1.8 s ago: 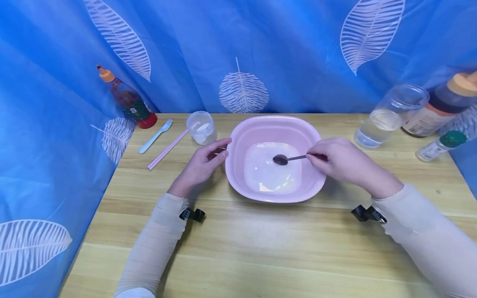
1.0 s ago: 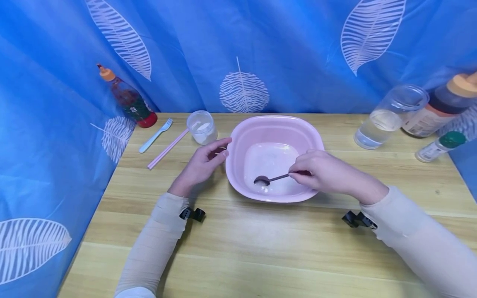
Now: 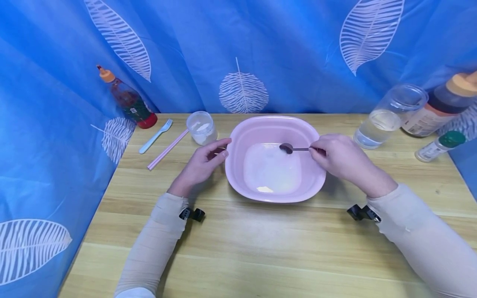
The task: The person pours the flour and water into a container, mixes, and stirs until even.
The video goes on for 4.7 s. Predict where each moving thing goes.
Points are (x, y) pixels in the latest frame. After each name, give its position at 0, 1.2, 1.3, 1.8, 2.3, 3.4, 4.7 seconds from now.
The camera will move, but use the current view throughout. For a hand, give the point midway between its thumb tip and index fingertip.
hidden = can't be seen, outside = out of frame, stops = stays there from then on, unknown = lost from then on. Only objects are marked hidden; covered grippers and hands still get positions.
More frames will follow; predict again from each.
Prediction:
dark brown spoon: (298, 149) (270, 164) (271, 168) (291, 169) (267, 167) (296, 154) (281, 167)
right hand: (311, 151) (284, 166) (287, 168) (308, 167) (284, 165) (310, 153) (298, 164)

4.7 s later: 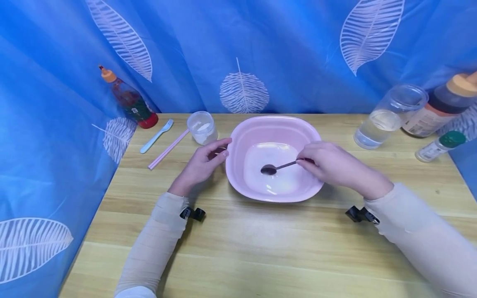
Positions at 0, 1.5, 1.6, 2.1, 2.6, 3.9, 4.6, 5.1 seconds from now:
dark brown spoon: (282, 166) (268, 162) (271, 157) (302, 156) (282, 172) (267, 174) (294, 147) (282, 170)
right hand: (299, 164) (284, 161) (287, 157) (317, 154) (298, 168) (284, 170) (310, 149) (301, 166)

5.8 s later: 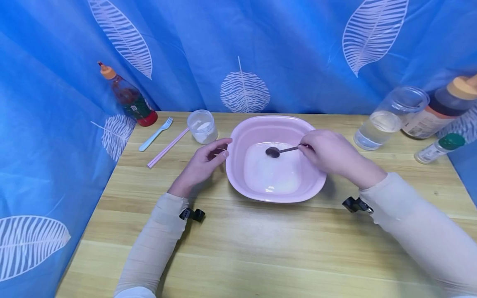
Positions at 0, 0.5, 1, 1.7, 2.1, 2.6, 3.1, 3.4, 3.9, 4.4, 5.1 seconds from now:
dark brown spoon: (285, 150) (303, 160) (285, 170) (292, 165) (284, 174) (275, 158) (283, 152) (267, 164) (271, 168) (279, 148) (268, 172)
right hand: (302, 150) (320, 157) (305, 167) (311, 162) (303, 169) (293, 158) (299, 153) (286, 163) (289, 167) (293, 151) (287, 171)

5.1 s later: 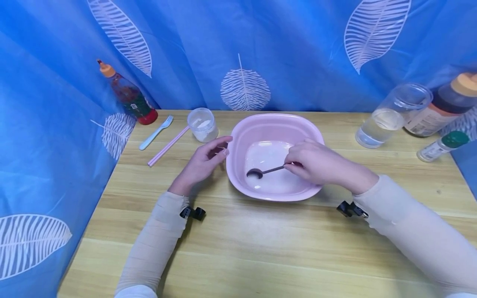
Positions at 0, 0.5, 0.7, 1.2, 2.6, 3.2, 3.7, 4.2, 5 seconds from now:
dark brown spoon: (268, 171) (282, 159) (286, 148) (293, 149) (288, 168) (303, 152) (278, 165) (274, 172) (298, 146)
right hand: (288, 170) (302, 160) (304, 151) (310, 154) (312, 170) (321, 157) (300, 169) (291, 171) (311, 147)

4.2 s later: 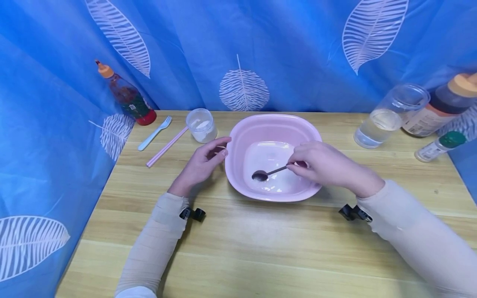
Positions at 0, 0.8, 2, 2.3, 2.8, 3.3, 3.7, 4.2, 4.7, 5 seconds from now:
dark brown spoon: (273, 172) (296, 146) (296, 149) (300, 166) (284, 157) (276, 169) (286, 159) (281, 172) (282, 150) (301, 155)
right hand: (290, 171) (310, 147) (313, 150) (316, 162) (302, 157) (295, 167) (304, 159) (300, 169) (298, 153) (317, 158)

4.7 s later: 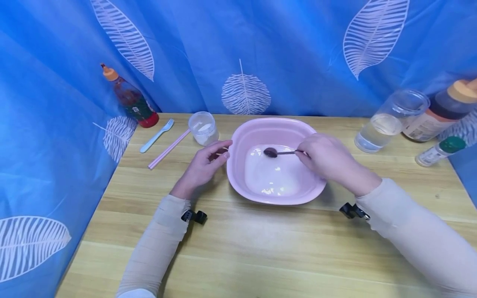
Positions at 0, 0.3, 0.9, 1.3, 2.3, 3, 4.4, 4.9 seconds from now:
dark brown spoon: (283, 153) (302, 158) (268, 167) (295, 148) (272, 161) (278, 163) (285, 150) (267, 172)
right hand: (299, 156) (318, 161) (284, 166) (310, 152) (291, 162) (296, 165) (297, 155) (285, 174)

